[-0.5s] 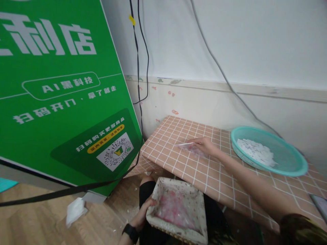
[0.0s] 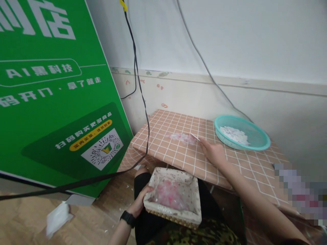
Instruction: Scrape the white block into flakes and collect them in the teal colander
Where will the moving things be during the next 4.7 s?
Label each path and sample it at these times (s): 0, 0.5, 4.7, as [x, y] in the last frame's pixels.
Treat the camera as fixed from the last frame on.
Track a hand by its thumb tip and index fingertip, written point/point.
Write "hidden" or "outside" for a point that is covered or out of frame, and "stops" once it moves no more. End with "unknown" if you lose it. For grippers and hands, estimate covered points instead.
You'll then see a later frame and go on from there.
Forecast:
white plastic scraper card: [194, 138] [167, 135] [192, 149]
right hand: [202, 144]/[200, 139] [172, 132]/[170, 129] [201, 150]/[198, 147]

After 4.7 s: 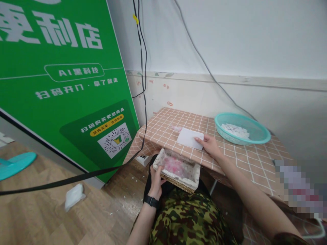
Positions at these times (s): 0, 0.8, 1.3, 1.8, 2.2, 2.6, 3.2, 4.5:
white plastic scraper card: [190, 139] [192, 138] [191, 140] [198, 136] [195, 138] [191, 143] [201, 136] [194, 141]
right hand: [198, 139]/[196, 138] [198, 139]/[196, 137] [197, 142]/[194, 139] [203, 135]/[202, 134] [200, 138]/[198, 137] [198, 142]/[196, 140] [208, 134]/[207, 135] [200, 141]/[199, 142]

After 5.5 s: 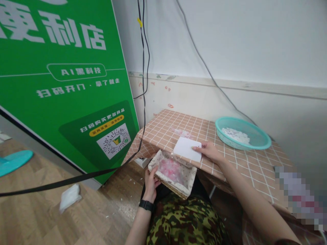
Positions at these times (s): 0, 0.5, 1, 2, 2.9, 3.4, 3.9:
white plastic scraper card: [188, 149] [205, 137] [201, 138] [197, 136] stops
right hand: [195, 149]/[194, 151] [212, 135]/[213, 139] [208, 137]/[206, 139] [203, 136]/[204, 142] [201, 135]/[204, 141] [205, 137]/[208, 141] [203, 136]/[206, 141]

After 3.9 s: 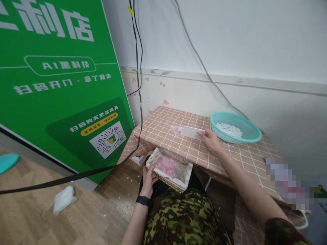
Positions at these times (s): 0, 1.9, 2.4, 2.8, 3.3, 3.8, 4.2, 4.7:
white plastic scraper card: [192, 133] [198, 129] [199, 134] [193, 134] [194, 132] [191, 136] [190, 138] [198, 137]
cloth-lined wicker basket: [170, 169] hidden [184, 174] [182, 173] [179, 172] [179, 173] [179, 173] [172, 170]
right hand: [199, 132]/[202, 136] [205, 128]/[208, 134] [206, 131]/[207, 136] [200, 134]/[199, 135] [200, 132]/[198, 131] [199, 134]/[196, 134] [198, 136]/[195, 136] [202, 134]/[203, 136]

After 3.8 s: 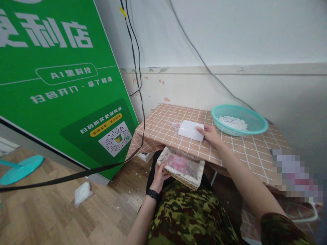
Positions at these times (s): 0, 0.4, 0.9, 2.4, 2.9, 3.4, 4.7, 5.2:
white plastic scraper card: [191, 131] [191, 133] [198, 132] [186, 132] [188, 134] [185, 139] [182, 129] [191, 130]
cloth-lined wicker basket: [181, 167] [181, 167] [174, 164] stops
left hand: [166, 162]/[165, 159] [166, 162]/[165, 159] [159, 161]/[157, 159] stops
right hand: [199, 129]/[197, 129] [198, 130]/[196, 131] [203, 128]/[204, 131] [192, 129]/[192, 132] [194, 131]/[194, 133] [191, 135]/[191, 136] [188, 125]/[190, 128] [196, 126]/[196, 128]

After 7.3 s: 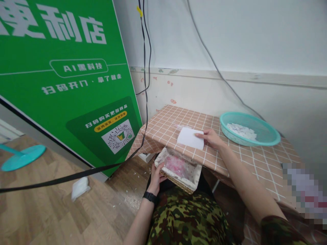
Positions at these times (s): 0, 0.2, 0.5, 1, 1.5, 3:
white plastic scraper card: [191, 138] [195, 134] [197, 133] [187, 140] [206, 126] [200, 128]
right hand: [197, 136]/[196, 138] [202, 131]/[201, 133] [203, 129]/[204, 131] [194, 138]/[194, 141] [213, 122]/[212, 126] [208, 125]/[206, 127]

